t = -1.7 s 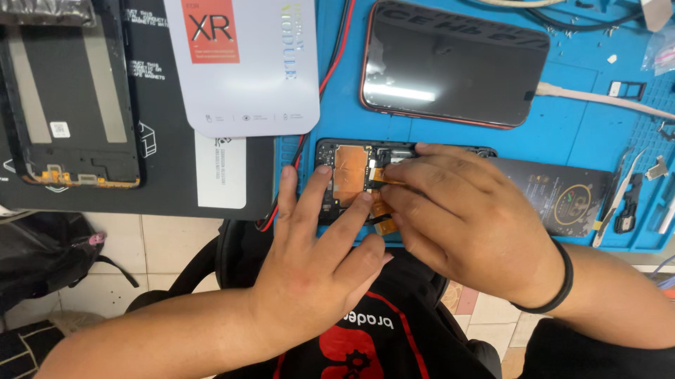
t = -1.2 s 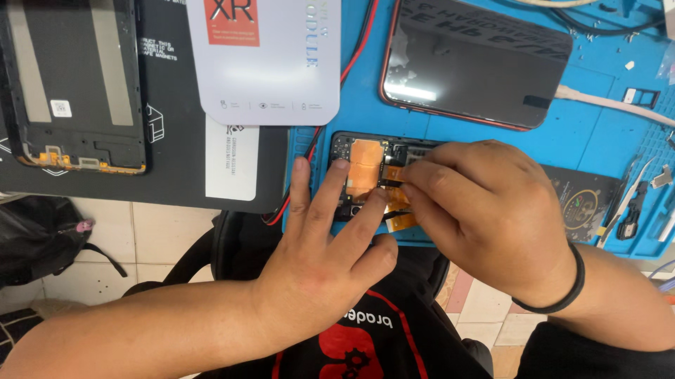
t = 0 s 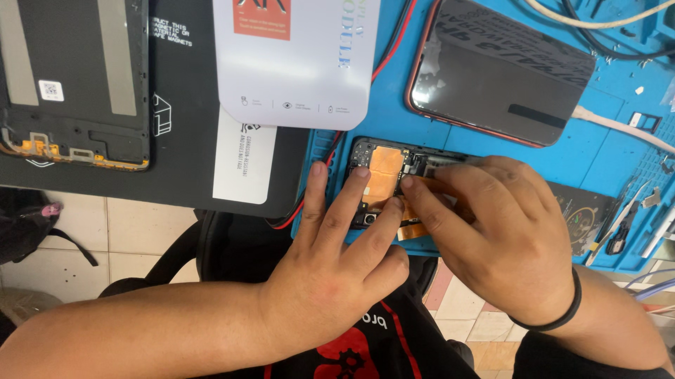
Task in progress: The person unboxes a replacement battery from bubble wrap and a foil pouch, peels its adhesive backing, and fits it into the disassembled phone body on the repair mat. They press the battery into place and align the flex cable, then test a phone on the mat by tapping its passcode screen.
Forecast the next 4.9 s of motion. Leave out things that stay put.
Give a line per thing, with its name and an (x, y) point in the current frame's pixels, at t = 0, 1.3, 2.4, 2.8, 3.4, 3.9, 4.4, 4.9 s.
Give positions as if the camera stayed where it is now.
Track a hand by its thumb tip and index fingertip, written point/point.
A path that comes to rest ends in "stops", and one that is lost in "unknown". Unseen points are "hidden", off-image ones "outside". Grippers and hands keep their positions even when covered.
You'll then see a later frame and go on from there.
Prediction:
orange flex cable: (432, 196) (449, 201) (450, 199) (450, 199) (447, 200) (446, 207) (436, 205) (436, 205)
left hand: (393, 260)/(379, 253) (396, 260)/(377, 252) (395, 265)/(370, 260) (397, 269)/(367, 260) (399, 267)/(366, 258) (400, 274)/(367, 268) (397, 274)/(378, 250) (395, 275)/(380, 251)
right hand: (431, 208)/(407, 180) (414, 294)/(420, 190) (400, 287)/(410, 192) (397, 286)/(409, 192) (394, 280)/(405, 186) (399, 275)/(414, 203) (382, 292)/(400, 205) (375, 286)/(399, 206)

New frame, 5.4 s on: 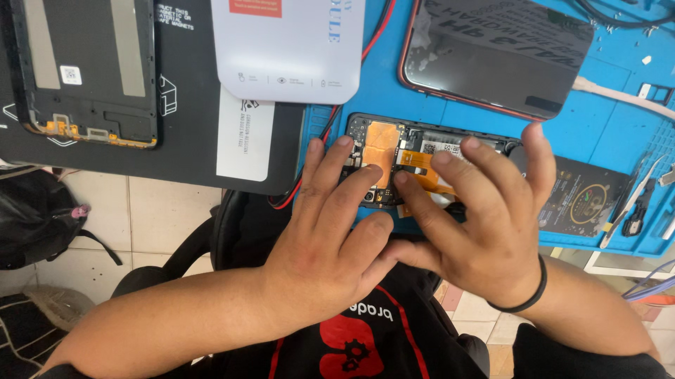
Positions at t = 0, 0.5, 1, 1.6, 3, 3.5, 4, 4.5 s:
orange flex cable: (427, 174) (430, 173) (446, 175) (439, 168) (430, 167) (426, 158) stops
left hand: (397, 245)/(380, 222) (394, 248)/(379, 220) (400, 251)/(378, 216) (396, 257)/(372, 210) (423, 229)/(424, 194) (425, 237)/(423, 199) (422, 233)/(423, 199) (422, 239)/(422, 197)
right hand: (378, 255)/(405, 180) (360, 257)/(396, 176) (412, 208)/(421, 177) (433, 193)/(430, 181) (429, 190)/(411, 173) (424, 197)/(403, 178) stops

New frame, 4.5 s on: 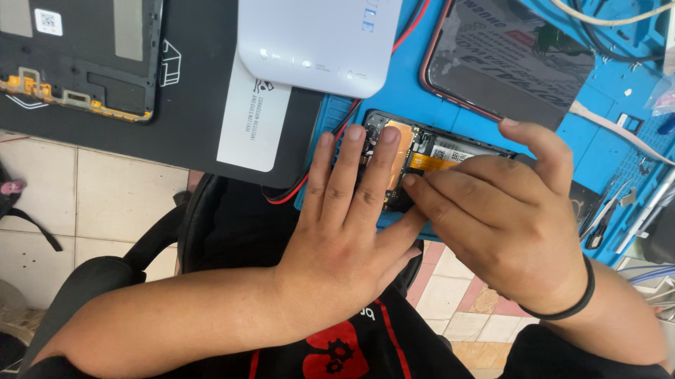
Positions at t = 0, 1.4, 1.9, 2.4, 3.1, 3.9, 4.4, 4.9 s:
orange flex cable: (432, 163) (425, 164) (448, 185) (448, 185) (448, 185) (430, 173) stops
left hand: (416, 243)/(423, 203) (421, 265)/(400, 222) (400, 255)/(400, 179) (396, 255)/(397, 186) (394, 249)/(390, 188) (389, 250)/(368, 170) (401, 254)/(379, 173) (398, 254)/(379, 177)
right hand: (428, 205)/(410, 181) (419, 206)/(402, 185) (470, 204)/(485, 165) (489, 224)/(516, 186) (499, 289)/(519, 260) (404, 217)/(410, 201) (399, 204)/(405, 189) (398, 201)/(404, 190)

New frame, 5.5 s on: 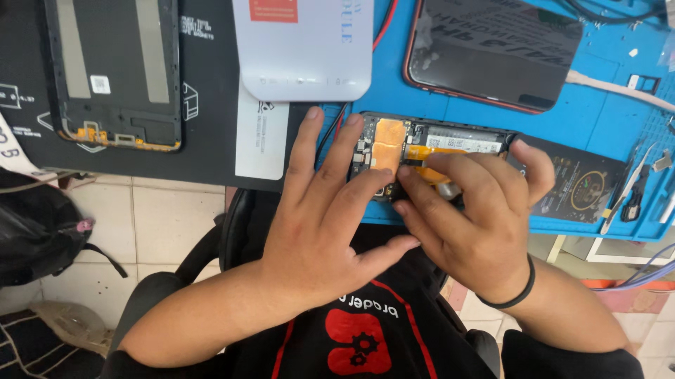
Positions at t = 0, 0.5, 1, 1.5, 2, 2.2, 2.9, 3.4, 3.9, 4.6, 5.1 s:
orange flex cable: (430, 162) (444, 167) (447, 165) (440, 164) (448, 169) stops
left hand: (410, 239)/(383, 171) (400, 232)/(385, 166) (403, 231)/(386, 169) (404, 229)/(386, 165) (417, 240)/(412, 150) (415, 239)/(410, 146) (378, 235)/(385, 155) (372, 232)/(378, 157) (370, 228)/(376, 156) (371, 226)/(373, 153) (372, 223)/(373, 152)
right hand: (402, 201)/(406, 175) (387, 204)/(404, 157) (381, 203)/(411, 147) (385, 203)/(415, 144) (473, 226)/(531, 154) (498, 277)/(533, 217) (380, 258)/(410, 216) (371, 255)/(403, 212) (364, 253)/(394, 208) (342, 276)/(390, 204) (329, 275)/(393, 205)

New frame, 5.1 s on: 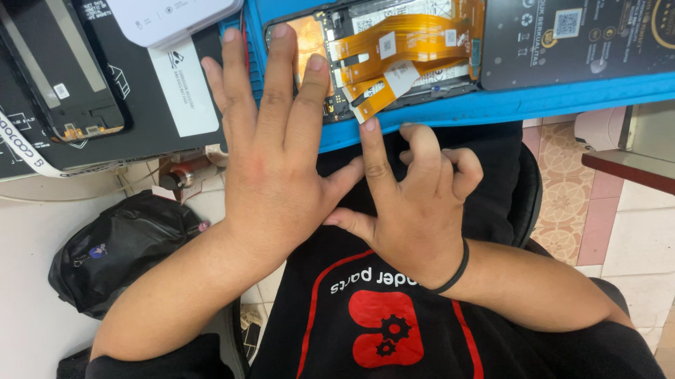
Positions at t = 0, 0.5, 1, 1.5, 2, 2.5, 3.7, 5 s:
left hand: (366, 154)/(318, 64) (367, 149)/(321, 60) (369, 149)/(320, 58) (365, 151)/(321, 61) (366, 150)/(318, 58) (362, 147)/(317, 57) (364, 146)/(320, 58) (356, 147)/(325, 33)
right hand: (322, 218)/(369, 123) (315, 210)/(370, 122) (321, 212)/(369, 125) (322, 211)/(369, 129) (323, 210)/(365, 131) (322, 211)/(366, 131) (322, 212)/(367, 130) (513, 176)/(545, 81)

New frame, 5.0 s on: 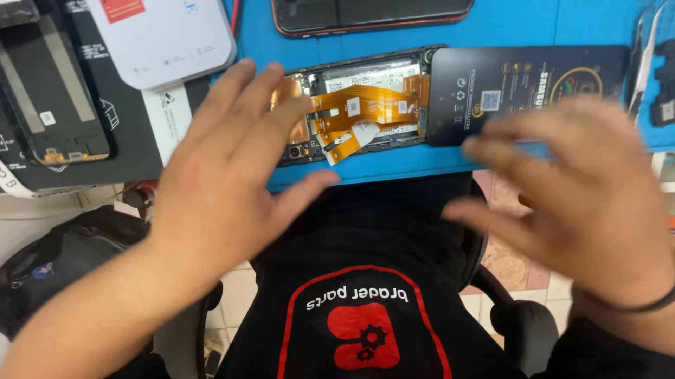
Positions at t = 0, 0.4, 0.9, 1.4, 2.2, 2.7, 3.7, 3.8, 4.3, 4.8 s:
disassembled phone body: (352, 106) (348, 107) (336, 120) (330, 121) stops
replacement screen with printed film: (527, 91) (508, 95) (508, 99) stops
red-edged iPhone: (371, 13) (371, 13) (371, 13) (371, 13) outside outside outside outside outside outside
left hand: (324, 185)/(301, 97) (306, 172)/(305, 78) (283, 170)/(280, 100) (291, 197)/(267, 98) (290, 61)/outside (279, 29)/outside (281, 23)/outside (280, 28)/outside (283, 29)/outside (286, 36)/outside
right hand: (450, 216)/(469, 146) (486, 158)/(487, 41) (490, 159)/(476, 50) (392, 52)/outside (403, 28)/outside (494, 23)/outside (471, 59)/outside (470, 58)/outside (468, 50)/outside (457, 39)/outside

